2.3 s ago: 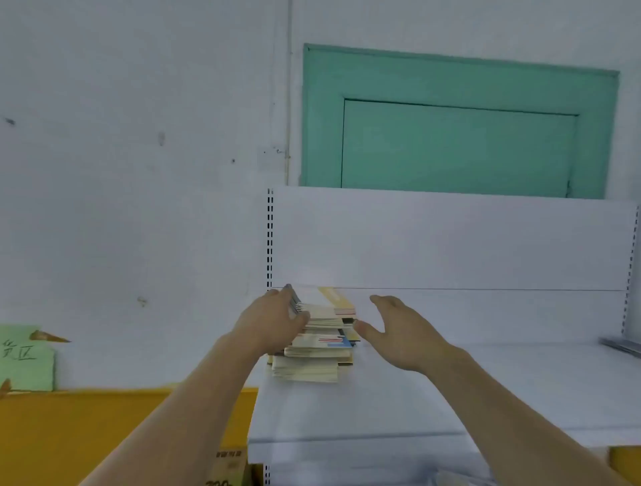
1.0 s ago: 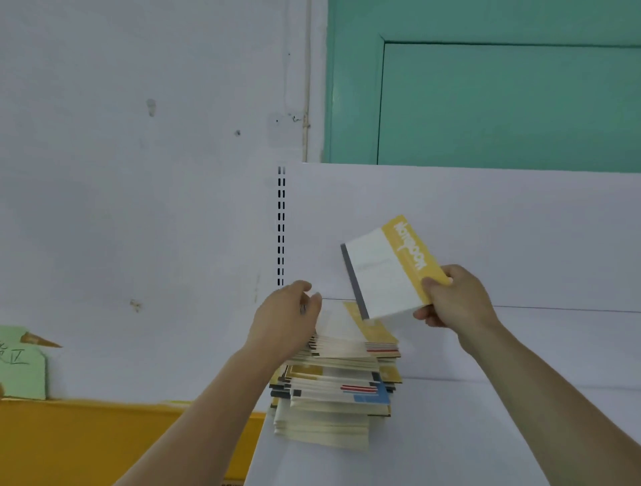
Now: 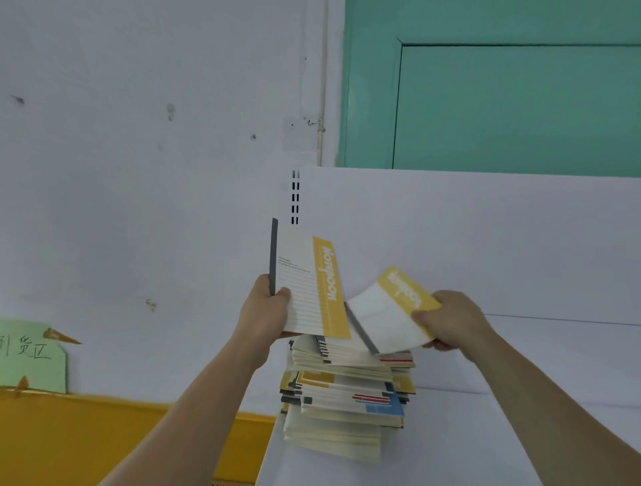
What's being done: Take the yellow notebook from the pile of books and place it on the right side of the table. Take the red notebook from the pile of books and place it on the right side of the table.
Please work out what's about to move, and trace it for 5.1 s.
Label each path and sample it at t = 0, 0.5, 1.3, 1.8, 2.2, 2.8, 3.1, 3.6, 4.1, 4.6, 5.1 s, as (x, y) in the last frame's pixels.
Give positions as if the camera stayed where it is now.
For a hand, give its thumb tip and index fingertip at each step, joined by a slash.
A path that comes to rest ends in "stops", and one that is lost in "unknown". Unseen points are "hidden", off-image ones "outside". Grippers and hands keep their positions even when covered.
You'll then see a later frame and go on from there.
yellow and white notebook: (309, 284) (338, 266) outside hidden hidden hidden hidden hidden hidden hidden hidden
yellow and white notebook: (391, 313) (394, 276) outside outside outside outside outside outside outside outside outside
left hand: (282, 286)/(287, 277) (330, 273)/(339, 269) outside outside outside outside outside outside outside outside (592, 447)/(532, 405)
right hand: (418, 313)/(420, 312) (420, 291)/(424, 299) outside outside outside outside outside outside outside outside (623, 449)/(579, 393)

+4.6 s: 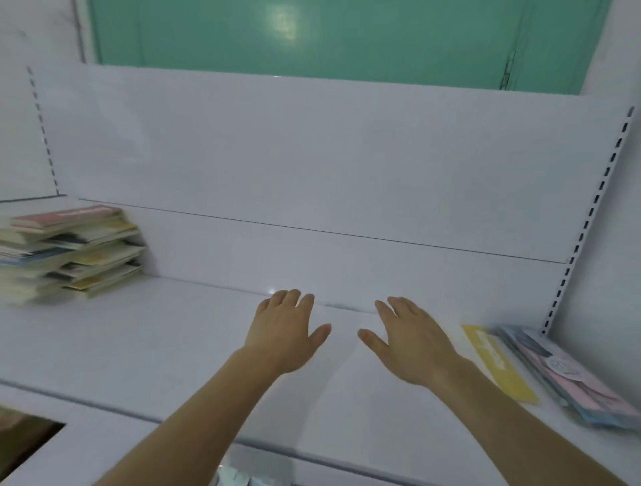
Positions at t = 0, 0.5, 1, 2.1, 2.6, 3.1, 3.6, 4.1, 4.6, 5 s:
red and white notebook: (50, 214) (50, 214) (50, 214) (6, 163) outside outside (16, 165) (136, 225) (296, 305) (358, 328)
red and white notebook: hidden hidden hidden outside outside outside outside (57, 208) (264, 303) (348, 324)
left hand: (328, 320)/(310, 288) (69, 283)/(68, 257) outside outside outside outside outside (86, 222)/(97, 207) (268, 292)/(274, 269) (337, 362)/(338, 324)
right hand: (362, 325)/(379, 294) (108, 290)/(152, 261) (31, 212)/(69, 209) outside/(5, 168) (24, 211)/(58, 227) (54, 149)/(74, 150) (8, 185)/(41, 191) (114, 243)/(127, 223) (269, 367)/(308, 322) (367, 366)/(383, 331)

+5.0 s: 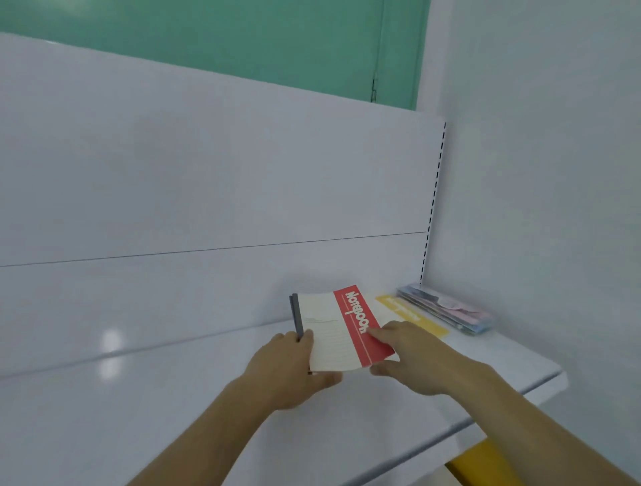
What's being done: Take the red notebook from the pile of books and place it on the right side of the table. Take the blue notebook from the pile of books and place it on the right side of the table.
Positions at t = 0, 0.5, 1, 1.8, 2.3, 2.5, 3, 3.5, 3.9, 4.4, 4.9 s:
left hand: (339, 371)/(312, 335) (349, 369)/(318, 362) (345, 362)/(323, 346) (335, 364)/(317, 359) (327, 368)/(316, 361) (333, 364)/(324, 354) (330, 366)/(318, 353) (317, 338)/(294, 319) (181, 373)/(141, 328) outside outside
right hand: (368, 360)/(362, 324) (371, 356)/(364, 333) (378, 352)/(371, 338) (375, 351)/(370, 340) (377, 356)/(374, 348) (379, 357)/(375, 351) (371, 355)/(374, 351) (351, 339)/(342, 313) (225, 369)/(236, 317) outside outside

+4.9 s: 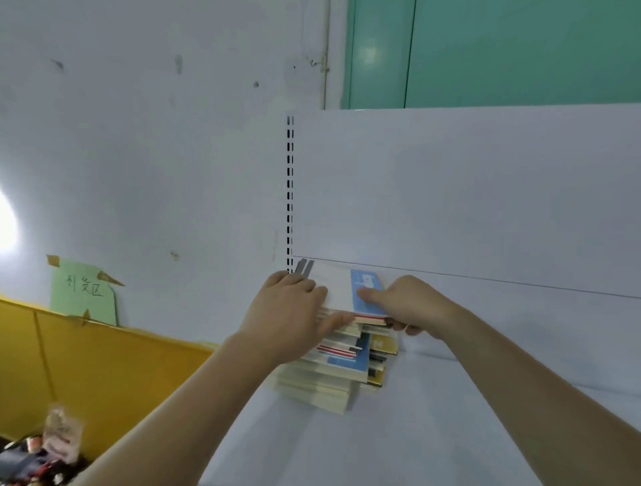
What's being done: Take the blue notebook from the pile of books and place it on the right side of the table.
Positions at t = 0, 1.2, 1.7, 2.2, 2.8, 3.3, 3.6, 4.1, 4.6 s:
blue and white notebook: (343, 289) (299, 249) (318, 239) (477, 301) outside outside hidden hidden hidden
blue and white notebook: hidden (354, 290) (388, 232) (487, 306) outside outside outside outside outside
left hand: (351, 311)/(321, 300) (249, 243)/(248, 227) (278, 232)/(280, 219) (444, 312)/(448, 282) outside outside outside outside outside
right hand: (360, 287)/(380, 310) (360, 290)/(386, 307) (411, 244)/(418, 252) (540, 361)/(519, 330) outside outside outside outside outside

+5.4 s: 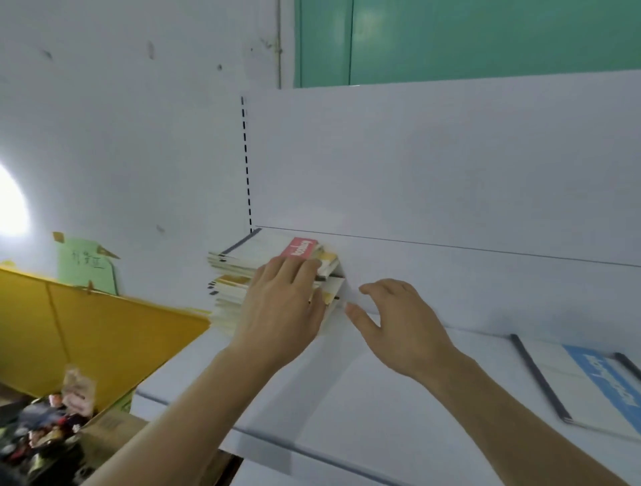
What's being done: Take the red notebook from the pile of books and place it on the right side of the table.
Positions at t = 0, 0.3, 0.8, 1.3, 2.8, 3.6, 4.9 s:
red and white notebook: (272, 248) (272, 248) (320, 233) (275, 214) hidden hidden hidden
red and white notebook: hidden hidden (227, 246) (227, 246) (426, 277) outside outside
left hand: (314, 292)/(311, 268) (265, 264)/(248, 237) (262, 244)/(259, 226) (230, 219)/(234, 210) (398, 289)/(397, 264) outside outside
right hand: (349, 302)/(361, 286) (299, 248)/(313, 267) (339, 221)/(342, 231) (319, 210)/(311, 234) (473, 287)/(473, 278) outside outside

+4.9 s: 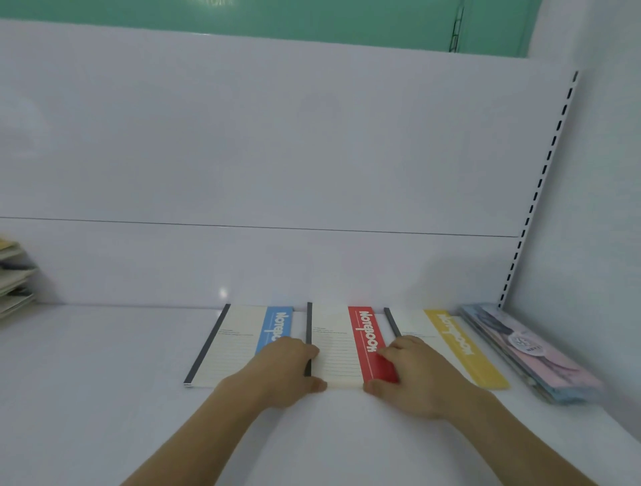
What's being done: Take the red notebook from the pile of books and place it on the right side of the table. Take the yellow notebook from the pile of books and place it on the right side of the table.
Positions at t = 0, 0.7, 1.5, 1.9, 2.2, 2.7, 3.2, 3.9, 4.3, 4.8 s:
yellow and white notebook: outside outside outside outside outside outside outside outside outside (220, 316)
left hand: (326, 380)/(310, 366) (255, 351)/(242, 326) outside outside outside outside outside outside outside (159, 321)/(175, 287)
right hand: (364, 381)/(380, 369) (288, 343)/(306, 298) outside outside outside outside outside outside outside (167, 414)/(251, 322)

